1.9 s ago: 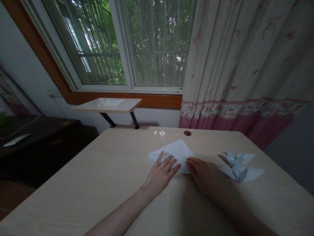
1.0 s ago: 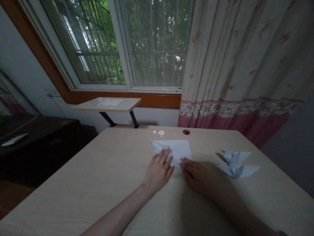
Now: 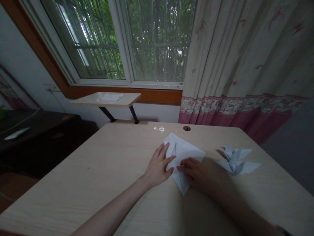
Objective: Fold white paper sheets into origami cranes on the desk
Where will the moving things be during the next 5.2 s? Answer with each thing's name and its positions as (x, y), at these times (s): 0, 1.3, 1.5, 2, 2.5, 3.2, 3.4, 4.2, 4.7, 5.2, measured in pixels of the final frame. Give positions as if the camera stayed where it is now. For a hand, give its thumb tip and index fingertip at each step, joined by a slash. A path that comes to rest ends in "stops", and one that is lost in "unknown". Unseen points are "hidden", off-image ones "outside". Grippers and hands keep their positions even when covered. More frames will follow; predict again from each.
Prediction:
white origami paper sheet: (182, 160) (185, 166) stops
left hand: (172, 169)/(176, 157) (179, 182)/(179, 155) (175, 170)/(177, 156) (171, 169)/(175, 153) (173, 174)/(175, 152) (177, 186)/(176, 152) (178, 189)/(175, 151) (181, 197)/(175, 154) (183, 203)/(174, 155) (184, 206)/(175, 155)
right hand: (188, 173)/(177, 170) (182, 167)/(185, 171) (182, 168)/(186, 172) (182, 168)/(185, 172) (182, 168)/(186, 172) (183, 168)/(186, 172) (182, 168)/(186, 172) (184, 167)/(187, 172) stops

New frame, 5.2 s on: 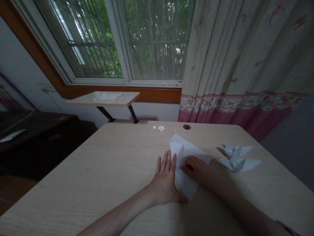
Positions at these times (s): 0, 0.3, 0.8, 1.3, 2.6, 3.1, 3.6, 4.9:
white origami paper sheet: (186, 165) (186, 164) (186, 165) (185, 165) (178, 160) (177, 159) (177, 158) (175, 172)
left hand: (186, 205)/(176, 154) (186, 199)/(178, 152) (174, 167)/(172, 145) (174, 164)/(174, 159) (166, 156)/(162, 144) (158, 154)/(157, 138) (158, 153)/(150, 136) (144, 145)/(158, 154)
right hand: (185, 165)/(188, 171) (185, 165)/(187, 171) (186, 165)/(185, 168) (184, 167)/(186, 169) (191, 155)/(196, 143) (193, 155)/(195, 140) (195, 155)/(202, 139) (206, 159)/(196, 151)

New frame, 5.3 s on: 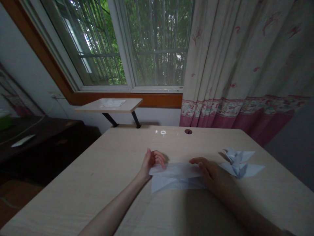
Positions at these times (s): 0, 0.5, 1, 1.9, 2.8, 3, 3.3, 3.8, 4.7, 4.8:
white origami paper sheet: (177, 176) (178, 174) (180, 171) (178, 170) (178, 169) (178, 169) (177, 169) (178, 169) (178, 167) (179, 166)
left hand: (150, 148)/(164, 161) (173, 168)/(173, 167) (176, 174)/(175, 165) (178, 175)/(178, 161) (178, 175)/(176, 160) (178, 176)/(176, 159) (178, 176)/(174, 157) (178, 174)/(174, 158) (177, 170)/(174, 160) (177, 170)/(175, 160)
right hand: (200, 165)/(193, 164) (191, 169)/(186, 166) (198, 161)/(190, 163) (185, 173)/(179, 161) (185, 173)/(179, 161) (185, 174)/(180, 161) (184, 173)/(180, 160) (186, 173)/(181, 162) (190, 172)/(184, 168) (192, 170)/(185, 167)

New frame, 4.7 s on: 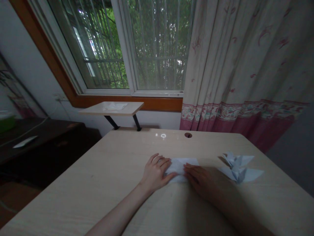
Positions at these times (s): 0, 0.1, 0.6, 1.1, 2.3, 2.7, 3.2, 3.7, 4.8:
white origami paper sheet: (178, 170) (178, 170) (177, 173) (177, 170) (178, 168) (178, 168) (177, 169) (177, 173) (170, 179)
left hand: (176, 173)/(173, 163) (176, 173)/(174, 163) (164, 162)/(168, 154) (161, 159)/(163, 148) (183, 190)/(176, 163) unknown
right hand: (189, 175)/(183, 171) (192, 173)/(185, 171) (196, 170)/(186, 162) (189, 168)/(186, 155) (195, 165)/(194, 154) (198, 167)/(192, 155) (201, 173)/(187, 160) (197, 173)/(190, 163) (190, 196)/(180, 177)

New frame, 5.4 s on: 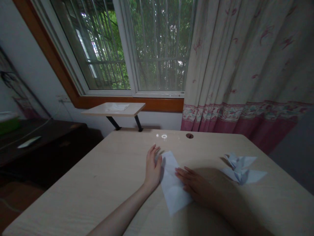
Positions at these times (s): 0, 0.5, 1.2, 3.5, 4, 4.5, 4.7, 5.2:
white origami paper sheet: (172, 180) (172, 182) (172, 182) (185, 161) (183, 162) stops
left hand: (159, 156)/(160, 149) (171, 167)/(174, 160) (171, 168)/(174, 159) (166, 163)/(169, 157) (169, 166)/(170, 165) (175, 173)/(175, 168) (174, 173)/(176, 165) (168, 170)/(174, 164)
right hand: (184, 187)/(175, 176) (183, 189)/(175, 177) (184, 202)/(174, 182) unknown

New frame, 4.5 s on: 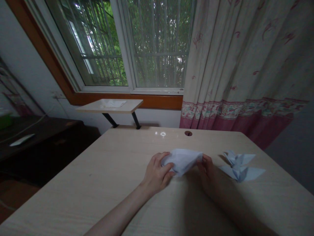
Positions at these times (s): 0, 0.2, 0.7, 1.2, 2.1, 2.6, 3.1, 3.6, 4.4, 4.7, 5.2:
white origami paper sheet: (181, 161) (181, 161) (180, 161) (180, 159) (179, 163) (181, 170) (183, 168) (183, 163) (181, 165) (180, 161) (183, 169)
left hand: (172, 171)/(173, 166) (172, 171)/(174, 163) (166, 168)/(172, 162) (160, 162)/(165, 155) (165, 162)/(161, 150) (174, 167)/(172, 163) (185, 190)/(182, 161) (177, 171)/(176, 160) (181, 176)/(175, 157) (176, 167)/(173, 162) (176, 166)/(171, 169)
right hand: (200, 163)/(198, 157) (200, 162)/(198, 157) (199, 163)/(198, 158) (199, 162)/(196, 158) (198, 163)/(196, 160) (196, 167)/(192, 162) (194, 164)/(194, 158) (192, 165)/(195, 151) unknown

